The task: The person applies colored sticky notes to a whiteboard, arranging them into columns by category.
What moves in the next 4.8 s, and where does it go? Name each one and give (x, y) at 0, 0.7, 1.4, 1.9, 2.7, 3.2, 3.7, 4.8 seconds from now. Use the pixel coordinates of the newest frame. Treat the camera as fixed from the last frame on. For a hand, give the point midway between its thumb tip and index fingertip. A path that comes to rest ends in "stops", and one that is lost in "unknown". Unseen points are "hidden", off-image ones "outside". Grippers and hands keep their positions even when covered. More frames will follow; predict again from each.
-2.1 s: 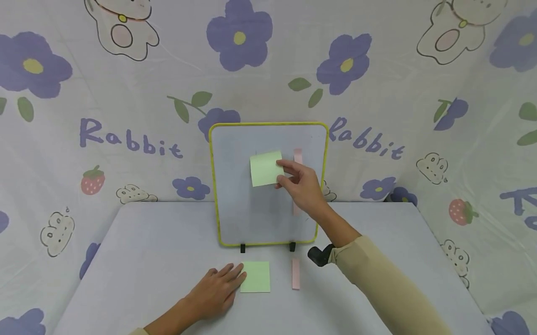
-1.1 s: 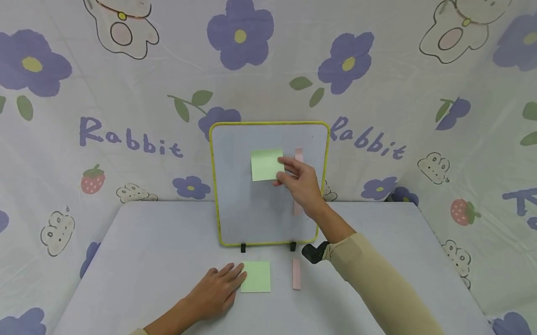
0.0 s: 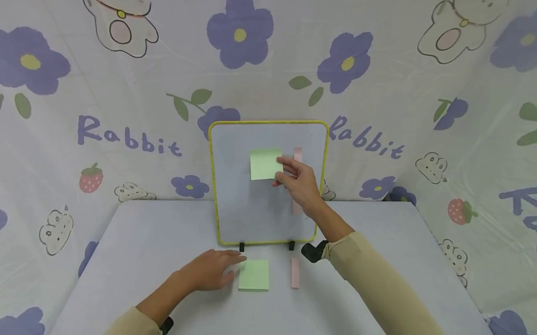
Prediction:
left hand: (248, 254) (254, 172) (256, 168) stops
right hand: (281, 166) (280, 167) (284, 168) (270, 173) (275, 169) (283, 166) (288, 166) (283, 168)

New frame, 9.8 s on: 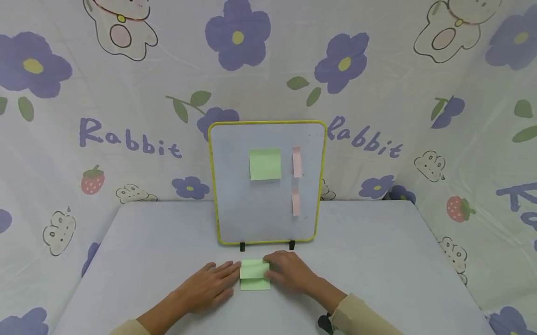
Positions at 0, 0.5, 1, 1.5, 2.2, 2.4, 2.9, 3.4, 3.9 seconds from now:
green square sticky note: (254, 270) (255, 266) (253, 267) (255, 264) (261, 230) (262, 216) (265, 204) stops
right hand: (270, 257) (268, 254) (267, 257) (266, 250) (272, 223) (274, 212) (277, 203) stops

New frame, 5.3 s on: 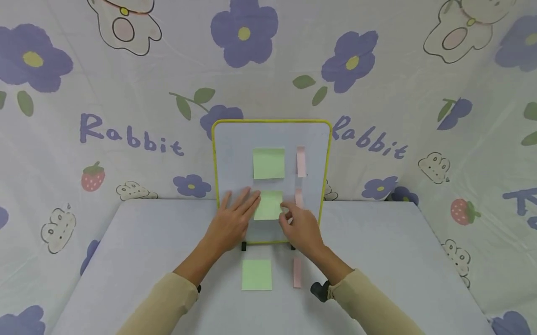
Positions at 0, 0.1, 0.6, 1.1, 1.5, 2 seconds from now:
right hand: (281, 207) (281, 208) (274, 205) (277, 203) (286, 202) (292, 202)

